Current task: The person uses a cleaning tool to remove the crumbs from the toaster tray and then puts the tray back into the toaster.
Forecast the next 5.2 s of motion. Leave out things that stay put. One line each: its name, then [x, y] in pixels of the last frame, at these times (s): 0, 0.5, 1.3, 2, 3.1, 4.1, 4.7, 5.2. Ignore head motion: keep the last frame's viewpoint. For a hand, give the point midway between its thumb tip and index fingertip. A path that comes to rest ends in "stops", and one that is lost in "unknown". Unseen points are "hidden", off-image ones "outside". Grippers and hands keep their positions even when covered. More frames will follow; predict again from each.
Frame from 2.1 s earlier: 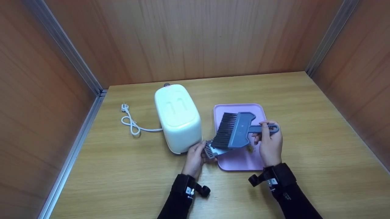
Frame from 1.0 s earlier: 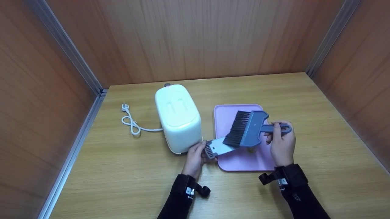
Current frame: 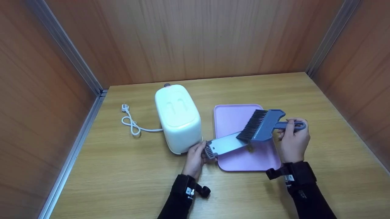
blue hand brush with black bristles: [266, 126] [271, 127] [273, 129] [275, 133] [278, 125] [244, 133] [250, 132] [258, 130]
metal toaster crumb tray: [227, 144] [227, 144] [227, 144] [227, 143] [227, 144] [216, 152] [216, 147] [223, 145]
right hand: [287, 119] [289, 119] [292, 121] [294, 123] [299, 118] [263, 126] [269, 124] [277, 121]

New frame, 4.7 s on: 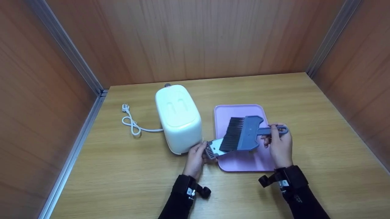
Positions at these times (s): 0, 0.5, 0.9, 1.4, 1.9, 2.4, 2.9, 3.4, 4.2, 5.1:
blue hand brush with black bristles: [250, 133] [258, 131] [266, 128] [269, 126] [268, 123] [266, 126] [263, 126] [264, 127] [243, 128] [242, 133]
metal toaster crumb tray: [216, 148] [224, 145] [227, 145] [227, 144] [227, 144] [228, 145] [227, 145] [228, 145] [214, 151] [215, 148]
right hand: [269, 125] [277, 122] [284, 119] [285, 116] [279, 114] [275, 115] [271, 115] [272, 116] [263, 119] [259, 123]

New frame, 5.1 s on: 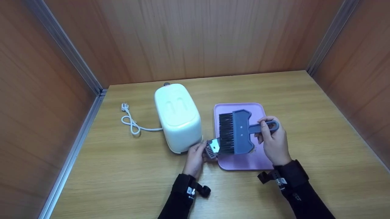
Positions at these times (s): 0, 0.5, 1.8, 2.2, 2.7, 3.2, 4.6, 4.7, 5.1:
blue hand brush with black bristles: [242, 131] [247, 130] [258, 126] [259, 127] [260, 127] [260, 127] [266, 124] [269, 123] [278, 120]
metal toaster crumb tray: [214, 147] [219, 146] [227, 144] stops
right hand: [258, 122] [261, 121] [270, 119] [269, 120] [269, 121] [268, 121] [278, 118] [281, 117] [301, 111]

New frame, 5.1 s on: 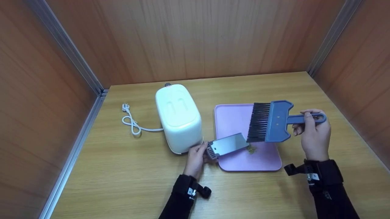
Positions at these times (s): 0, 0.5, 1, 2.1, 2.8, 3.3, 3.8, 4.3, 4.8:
blue hand brush with black bristles: [278, 121] [303, 111] [307, 115] [299, 125] [297, 126] stops
right hand: [302, 112] [331, 111] [328, 120] [312, 134] [305, 139] [302, 143] stops

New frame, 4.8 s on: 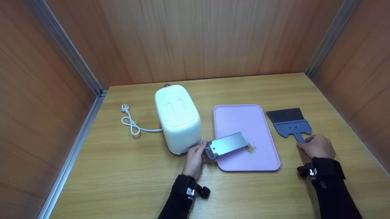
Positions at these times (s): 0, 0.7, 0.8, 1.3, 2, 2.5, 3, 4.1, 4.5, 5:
metal toaster crumb tray: [227, 145] [223, 143] [223, 144] [223, 143] [224, 138] [218, 138] [216, 139] [223, 154] [219, 160] [214, 165]
left hand: [206, 143] [201, 142] [201, 143] [203, 144] [209, 149] [209, 153] [210, 156] [149, 124] [156, 104] [158, 105]
right hand: [299, 144] [297, 137] [291, 135] [262, 142] [224, 157] [220, 156] [220, 156] [230, 169] [227, 175] [222, 180]

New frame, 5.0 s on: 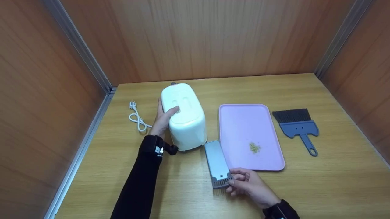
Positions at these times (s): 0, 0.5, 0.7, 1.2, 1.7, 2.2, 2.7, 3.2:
metal toaster crumb tray: [218, 163] [207, 174] [204, 173] [200, 166] [198, 163] [196, 159] [195, 157] [195, 155]
right hand: [226, 178] [218, 186] [215, 185] [208, 180] [205, 175] [203, 168] [202, 163] [201, 157]

